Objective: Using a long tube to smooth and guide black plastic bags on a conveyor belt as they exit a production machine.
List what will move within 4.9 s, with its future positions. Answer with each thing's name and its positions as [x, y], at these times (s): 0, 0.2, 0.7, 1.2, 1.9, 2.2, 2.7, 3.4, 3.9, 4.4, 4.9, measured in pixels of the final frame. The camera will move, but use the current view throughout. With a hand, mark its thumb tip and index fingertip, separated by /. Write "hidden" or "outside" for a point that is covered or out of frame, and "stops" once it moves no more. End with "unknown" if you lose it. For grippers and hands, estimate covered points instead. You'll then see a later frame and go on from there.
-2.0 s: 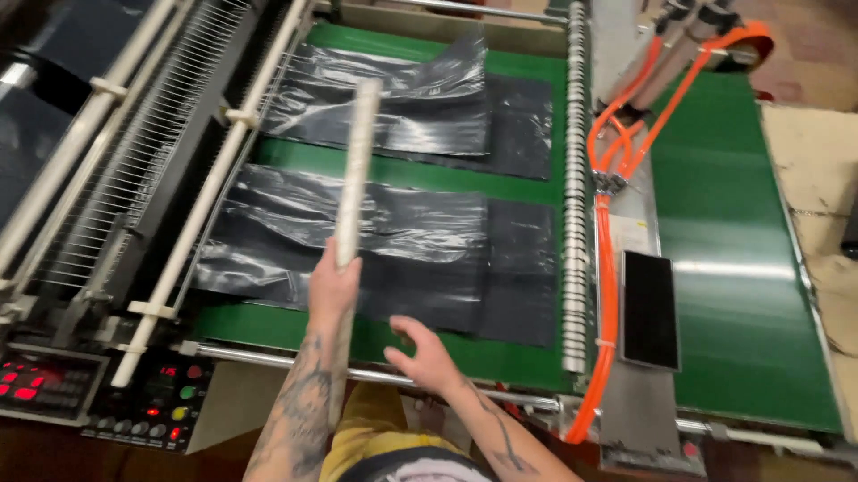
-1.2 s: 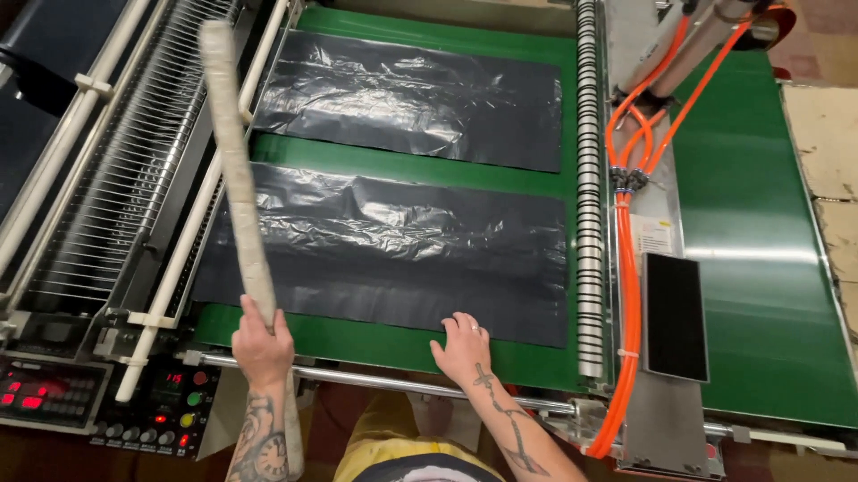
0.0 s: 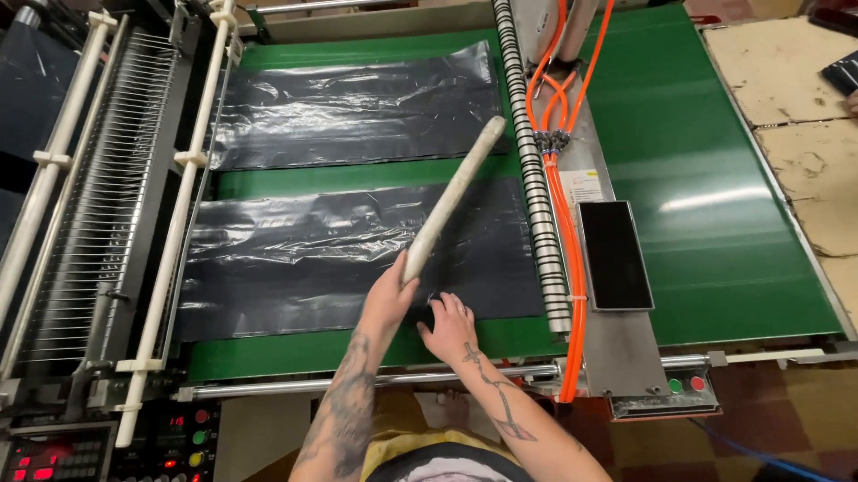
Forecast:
long whitish wrapped tube: [421, 249] [344, 277] [223, 298] [288, 258] [298, 274] [228, 286] [237, 276] [334, 281] [233, 291] [283, 247] [396, 282]
left hand: [415, 283]/[402, 251] [338, 333]/[320, 305] [255, 355]/[219, 344] [312, 294]/[282, 278] [310, 332]/[287, 312] [262, 334]/[229, 323] [262, 301]/[231, 283] [333, 328]/[319, 302] [256, 339]/[226, 324] [299, 275]/[278, 258] [384, 320]/[377, 289]
right hand: [418, 326]/[430, 303] [420, 330]/[430, 312] [418, 330]/[430, 316] [381, 361]/[378, 336] [414, 336]/[426, 313] [414, 335]/[426, 315] [375, 353]/[377, 337] [421, 327]/[433, 309] [420, 329]/[432, 311] [370, 353]/[367, 323] [429, 350]/[440, 335]

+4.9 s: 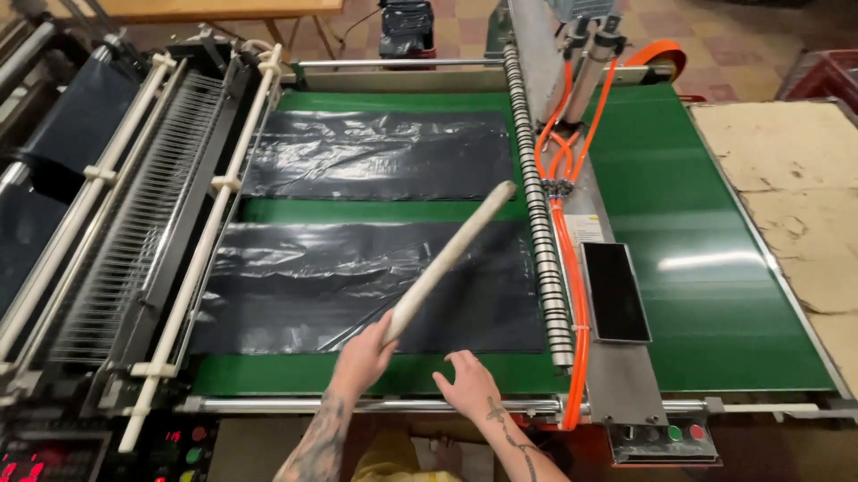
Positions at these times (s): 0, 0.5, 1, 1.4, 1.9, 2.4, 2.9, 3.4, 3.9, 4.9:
long whitish wrapped tube: [409, 305] [239, 331] [244, 333] [242, 309] [244, 308] [244, 317] [241, 321] [326, 273] [352, 296] [230, 314]
left hand: [395, 340]/[390, 310] [264, 376]/[234, 362] [261, 378]/[233, 366] [262, 381]/[232, 372] [260, 379]/[231, 370] [262, 378]/[232, 365] [262, 377]/[232, 362] [333, 284]/[319, 267] [346, 327]/[340, 300] [250, 382]/[222, 368]
right hand: [436, 372]/[447, 360] [427, 381]/[440, 371] [424, 380]/[441, 371] [419, 379]/[437, 382] [422, 378]/[440, 389] [419, 381]/[436, 392] [416, 382]/[434, 390] [381, 339]/[387, 318] [432, 346]/[448, 329] [430, 341]/[448, 324]

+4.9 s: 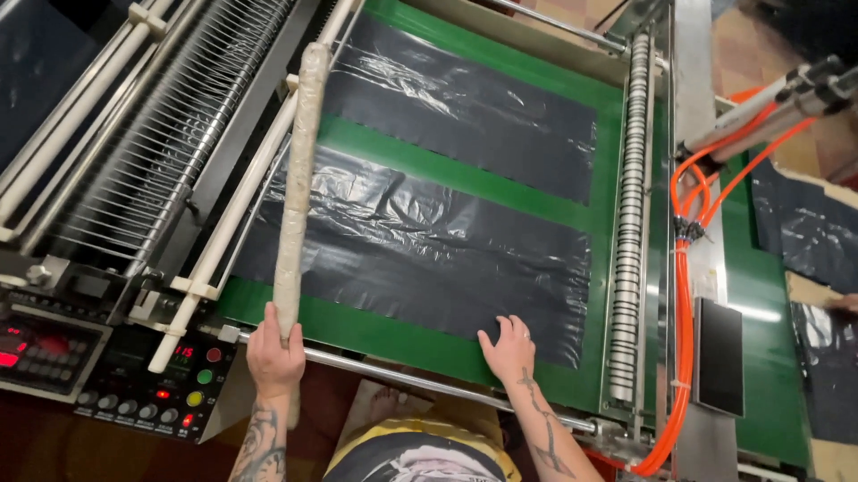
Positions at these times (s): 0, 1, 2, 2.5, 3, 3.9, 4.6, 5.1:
long whitish wrapped tube: [290, 248] [444, 260] [299, 260] [487, 265] [322, 258] [398, 233] [362, 268] [298, 246]
left hand: [296, 328]/[270, 306] [432, 287]/[427, 256] [305, 306]/[281, 280] [481, 277]/[474, 251] [318, 326]/[301, 296] [403, 256]/[384, 231] [346, 337]/[333, 308] [310, 334]/[282, 312]
right hand: [482, 334]/[499, 320] [485, 352]/[500, 338] [458, 367]/[480, 344] [493, 333]/[515, 315] [492, 367]/[508, 354] [453, 340]/[459, 316] [491, 377]/[504, 371] [485, 381]/[503, 358]

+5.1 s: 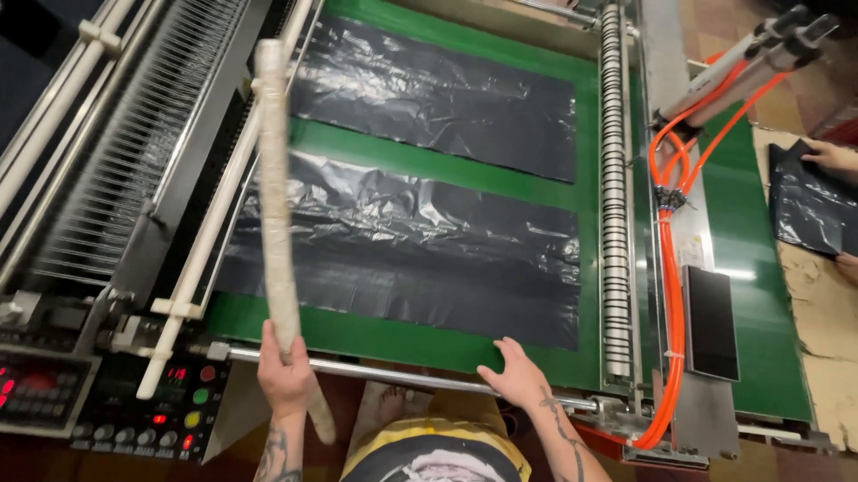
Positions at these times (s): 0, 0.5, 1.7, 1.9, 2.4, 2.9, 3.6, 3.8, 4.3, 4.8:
long whitish wrapped tube: [277, 254] [441, 235] [268, 270] [318, 238] [453, 276] [271, 257] [380, 235] [480, 252] [295, 269] [274, 268]
left hand: [299, 341]/[268, 322] [443, 249]/[426, 228] [278, 325]/[251, 305] [326, 268]/[310, 247] [443, 302]/[437, 272] [284, 340]/[254, 322] [390, 251]/[367, 231] [481, 262]/[471, 240] [309, 344]/[282, 319] [301, 339]/[268, 324]
right hand: [479, 369]/[497, 344] [467, 316]/[472, 296] [474, 372]/[487, 347] [438, 354]/[437, 324] [494, 376]/[501, 369] [491, 373]/[493, 377] [464, 324]/[451, 309] [497, 311]/[505, 302] [497, 368]/[505, 365] [489, 373]/[493, 366]

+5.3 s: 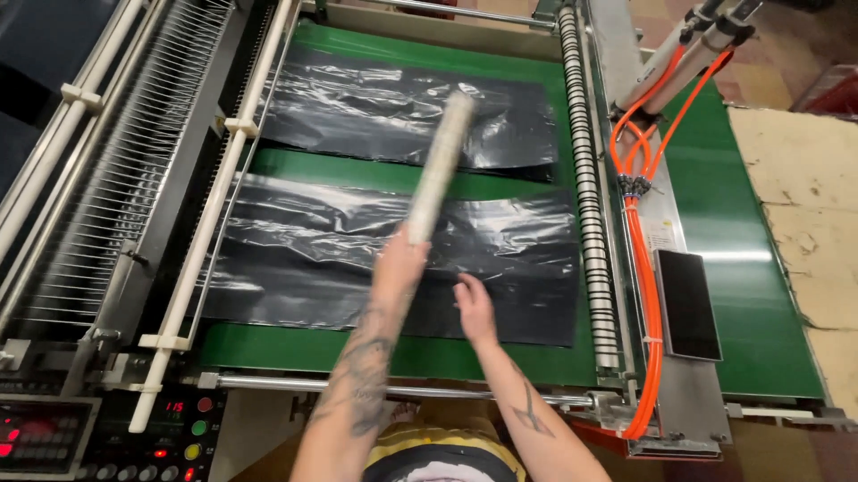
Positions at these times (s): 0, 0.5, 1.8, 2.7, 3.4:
long whitish wrapped tube: [418, 234] [353, 288] [454, 276] [263, 285] [446, 248]
left hand: [426, 244]/[411, 224] [344, 335]/[335, 306] [453, 287]/[451, 262] [283, 358]/[252, 345] [454, 237]/[460, 231]
right hand: [456, 290]/[459, 280] [484, 368]/[493, 365] [477, 329]/[485, 321] [480, 369]/[486, 377] [475, 344]/[478, 335]

